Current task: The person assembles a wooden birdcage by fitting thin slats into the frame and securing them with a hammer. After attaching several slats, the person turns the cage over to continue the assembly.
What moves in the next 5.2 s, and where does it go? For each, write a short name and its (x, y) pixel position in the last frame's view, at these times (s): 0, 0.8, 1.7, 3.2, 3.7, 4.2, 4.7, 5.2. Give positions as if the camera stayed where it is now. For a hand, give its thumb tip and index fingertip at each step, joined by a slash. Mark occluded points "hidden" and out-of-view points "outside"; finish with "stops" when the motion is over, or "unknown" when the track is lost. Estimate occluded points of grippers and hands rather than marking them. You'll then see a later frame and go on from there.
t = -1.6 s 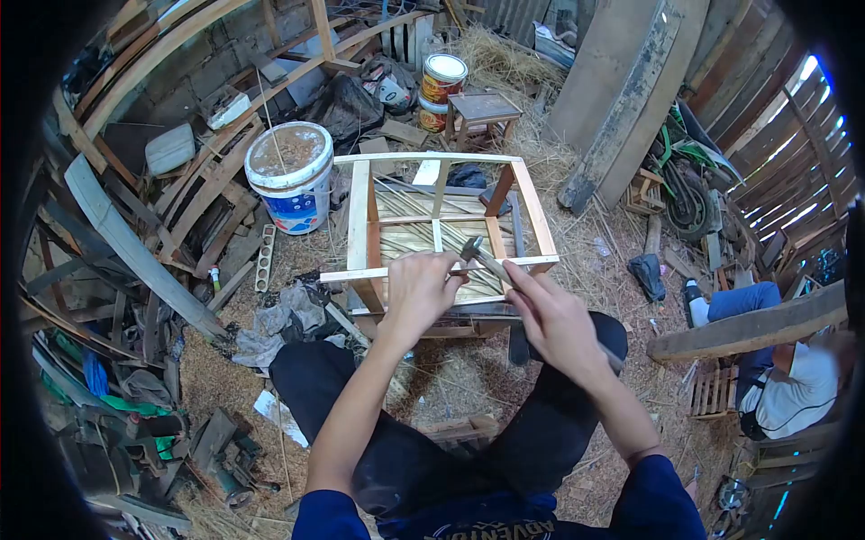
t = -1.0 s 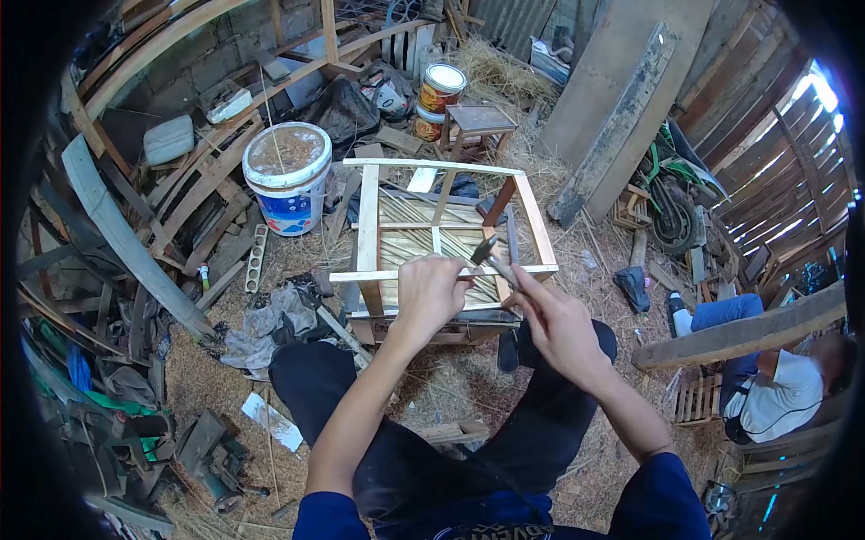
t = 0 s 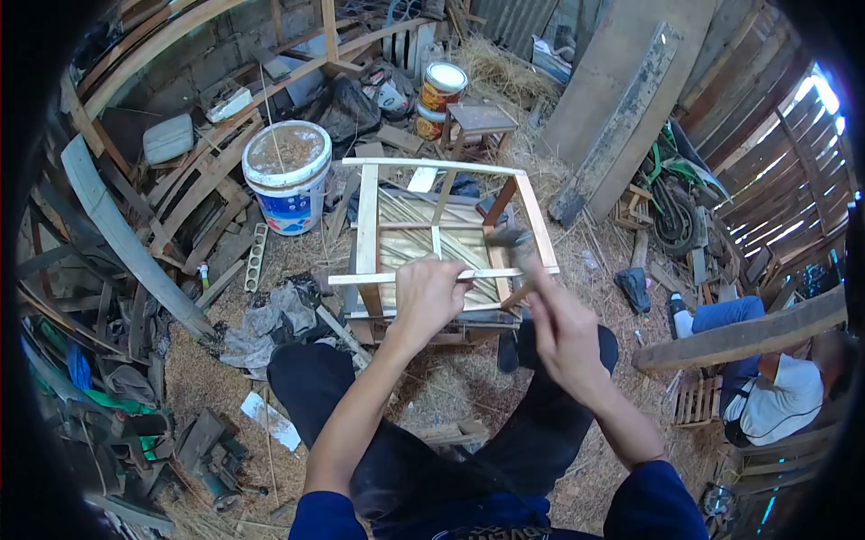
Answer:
claw hammer: (531, 270) (509, 283) (508, 287) (515, 283) (553, 262) (509, 285) (568, 291) (562, 255)
right hand: (534, 295)/(536, 249) (518, 315)/(516, 274) (521, 318)/(512, 280) (534, 302)/(533, 259) (541, 300)/(543, 258) (527, 305)/(520, 264) (551, 309)/(560, 270) (559, 292)/(572, 244)

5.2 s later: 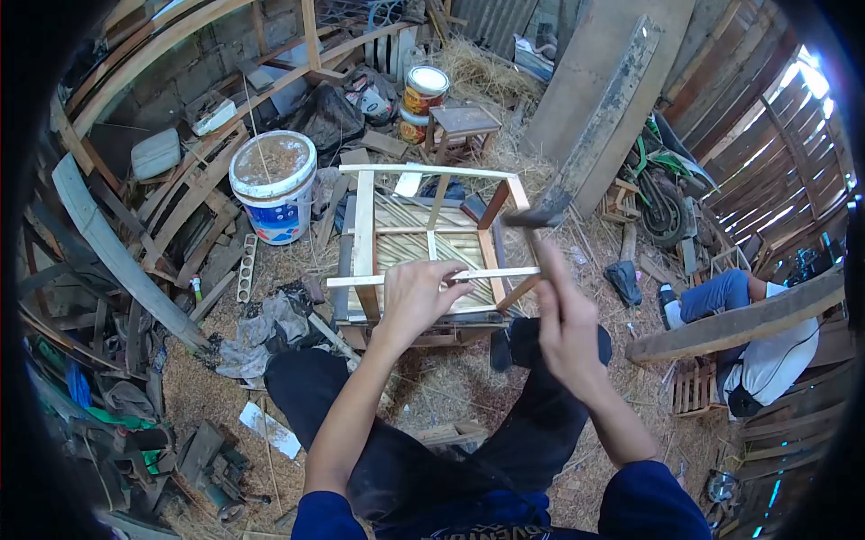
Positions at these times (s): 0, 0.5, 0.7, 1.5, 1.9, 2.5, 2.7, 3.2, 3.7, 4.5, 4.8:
claw hammer: (541, 254) (498, 289) (564, 278) (512, 278) (575, 263) (569, 269) (499, 295) (538, 284) (549, 261) (504, 288) (502, 289)
left hand: (470, 290)/(460, 273) (468, 284)/(459, 272) (469, 283)/(459, 272) (466, 284)/(458, 271) (466, 289)/(455, 276) (458, 284)/(456, 272) stops
right hand: (539, 290)/(550, 242) (513, 312)/(513, 273) (529, 300)/(539, 259) (528, 293)/(524, 252) (548, 299)/(559, 255) (546, 298)/(557, 252) (508, 321)/(505, 281) (518, 314)/(519, 276) (548, 297)/(556, 252) (511, 312)/(514, 276) (513, 317)/(508, 279)

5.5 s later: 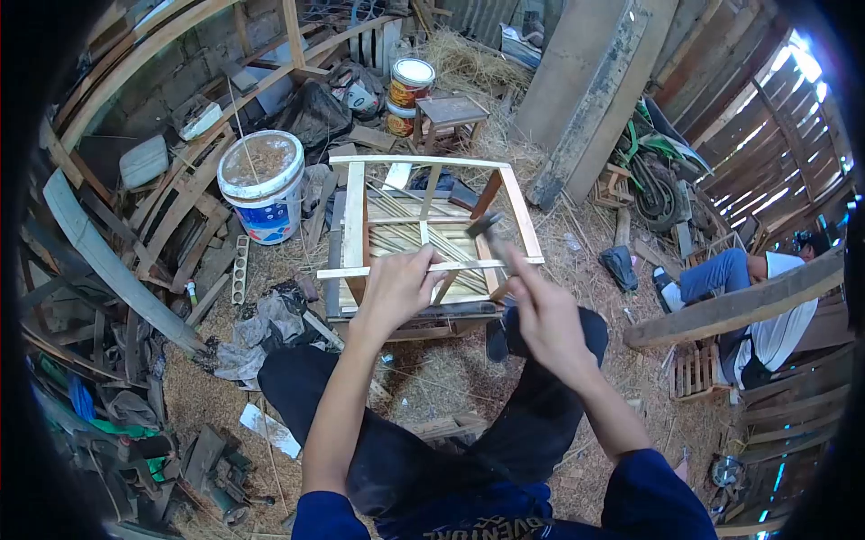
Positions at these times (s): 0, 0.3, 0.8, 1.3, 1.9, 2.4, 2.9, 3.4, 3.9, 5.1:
claw hammer: (503, 254) (491, 272) (562, 270) (521, 249) (495, 258) (520, 255) (515, 257) (502, 266) (495, 269) (508, 266)
wooden birdcage frame: (428, 227) (427, 225) (426, 224) (426, 222) (428, 224) (428, 224) (430, 224) (435, 219) (448, 216) (429, 207)
left hand: (446, 273)/(432, 264) (445, 273)/(432, 266) (440, 272)/(429, 264) (440, 269)/(428, 257) (440, 266)/(427, 256) (439, 271)/(428, 261) (444, 277)/(437, 261) (461, 270)/(453, 261) (461, 272)/(454, 263) (426, 258)/(414, 234)
right hand: (519, 284)/(518, 241) (503, 304)/(500, 262) (521, 295)/(524, 254) (524, 282)/(521, 244) (512, 272)/(506, 235) (510, 288)/(510, 253) (522, 281)/(524, 245) (501, 283)/(505, 260) (494, 282)/(496, 256) (500, 276)/(515, 246)

